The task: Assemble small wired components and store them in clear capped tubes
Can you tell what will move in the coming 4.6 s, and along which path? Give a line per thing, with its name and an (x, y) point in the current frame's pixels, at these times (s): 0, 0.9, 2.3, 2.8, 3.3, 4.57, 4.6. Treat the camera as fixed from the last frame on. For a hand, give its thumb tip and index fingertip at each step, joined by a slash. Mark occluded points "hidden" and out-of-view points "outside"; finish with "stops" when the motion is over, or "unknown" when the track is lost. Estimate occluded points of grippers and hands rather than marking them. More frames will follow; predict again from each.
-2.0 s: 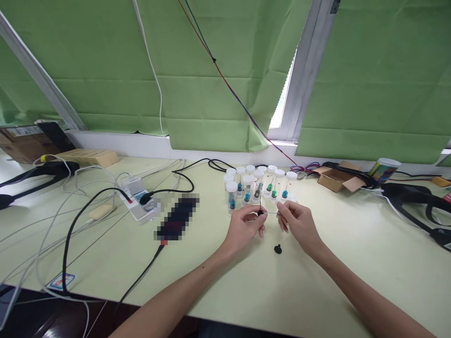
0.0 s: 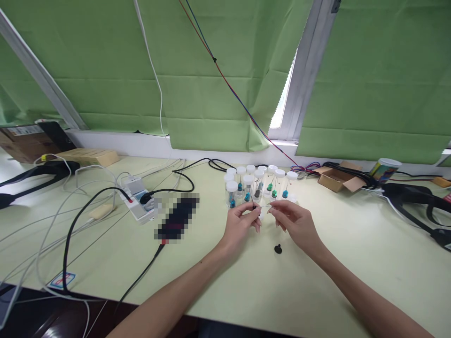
right hand: (274, 211)/(271, 207) (278, 204)/(283, 220) (276, 208)/(277, 218) (275, 208)/(281, 220) (275, 209)/(272, 207) (278, 204)/(282, 219) (278, 204)/(281, 218)

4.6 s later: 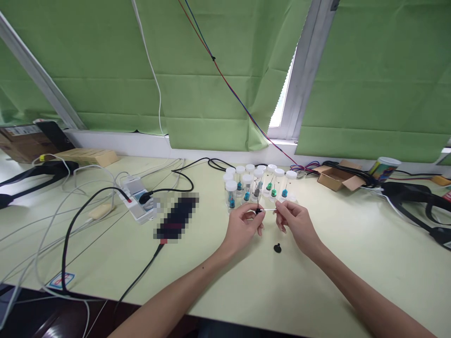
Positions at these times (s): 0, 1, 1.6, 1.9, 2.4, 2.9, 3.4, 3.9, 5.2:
small black component with thin wire: (258, 211) (259, 213) (253, 207) (254, 208) (257, 211) (259, 213) (260, 215) (254, 206) (249, 203)
thin metal pin tool: (271, 210) (271, 211) (265, 205) (267, 206) (270, 210) (272, 212) (272, 213) (273, 214) (273, 221)
left hand: (266, 212)/(265, 214) (266, 215)/(266, 215) (260, 209)/(261, 211) (262, 210)/(261, 212) (266, 214)/(265, 214) (267, 216)/(268, 215) (268, 217)/(269, 216) (260, 208)/(255, 201) (248, 199)/(250, 202)
right hand: (277, 203)/(280, 218) (274, 206)/(280, 221) (274, 208)/(272, 206) (275, 208)/(272, 210) (277, 205)/(278, 218) (277, 203)/(282, 219) (276, 205)/(280, 219) (277, 206)/(284, 219) (266, 245)/(281, 243)

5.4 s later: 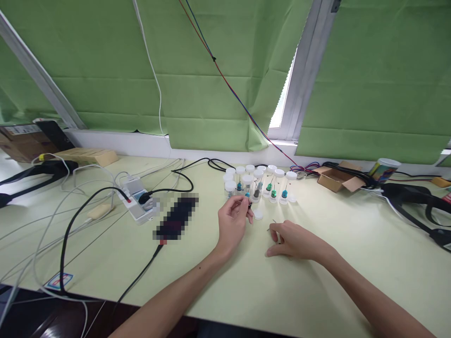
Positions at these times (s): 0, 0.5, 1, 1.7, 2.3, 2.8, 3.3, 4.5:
small black component with thin wire: (249, 206) (258, 211) (261, 212) (265, 215) stops
black round-based threaded piece: (276, 246) (273, 233) (269, 219) stops
left hand: (248, 200)/(250, 204) (257, 206)/(259, 210) (261, 208)/(261, 211) (266, 212)/(264, 212) (267, 216)/(266, 213) (263, 216)/(265, 213) (263, 218)/(266, 215) (267, 223)/(266, 215)
right hand: (268, 254)/(281, 245) (266, 237)/(277, 243) (270, 214)/(272, 222) (275, 210)/(275, 215) (275, 212)/(273, 213) (274, 208)/(271, 212) (273, 209)/(272, 218) (273, 206)/(270, 219)

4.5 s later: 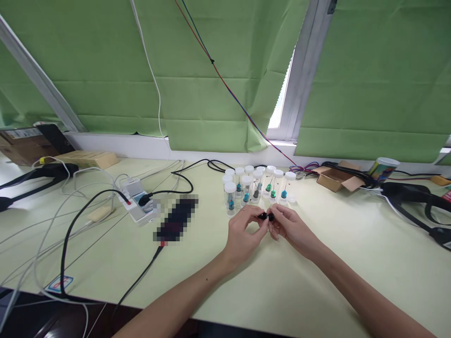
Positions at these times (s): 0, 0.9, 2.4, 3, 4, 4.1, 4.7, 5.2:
right hand: (272, 207)/(269, 220) (271, 210)/(274, 225) (272, 209)/(274, 227) (271, 216)/(268, 214) (275, 206)/(276, 232) (277, 205)/(276, 231) (274, 210)/(270, 219) (272, 213)/(270, 223)

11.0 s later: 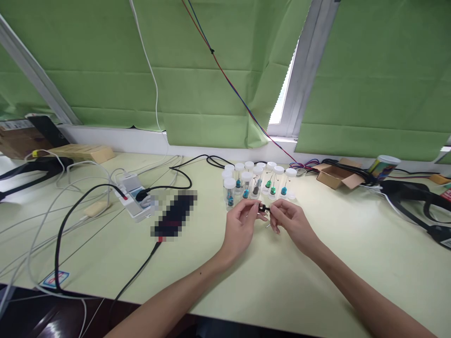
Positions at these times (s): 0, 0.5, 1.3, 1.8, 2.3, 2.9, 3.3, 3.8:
right hand: (272, 207)/(273, 216) (267, 212)/(270, 209) (266, 213)/(268, 209) (269, 209)/(268, 213) (269, 209)/(270, 221) (267, 212)/(267, 214) (269, 209)/(267, 215) (269, 208)/(272, 226)

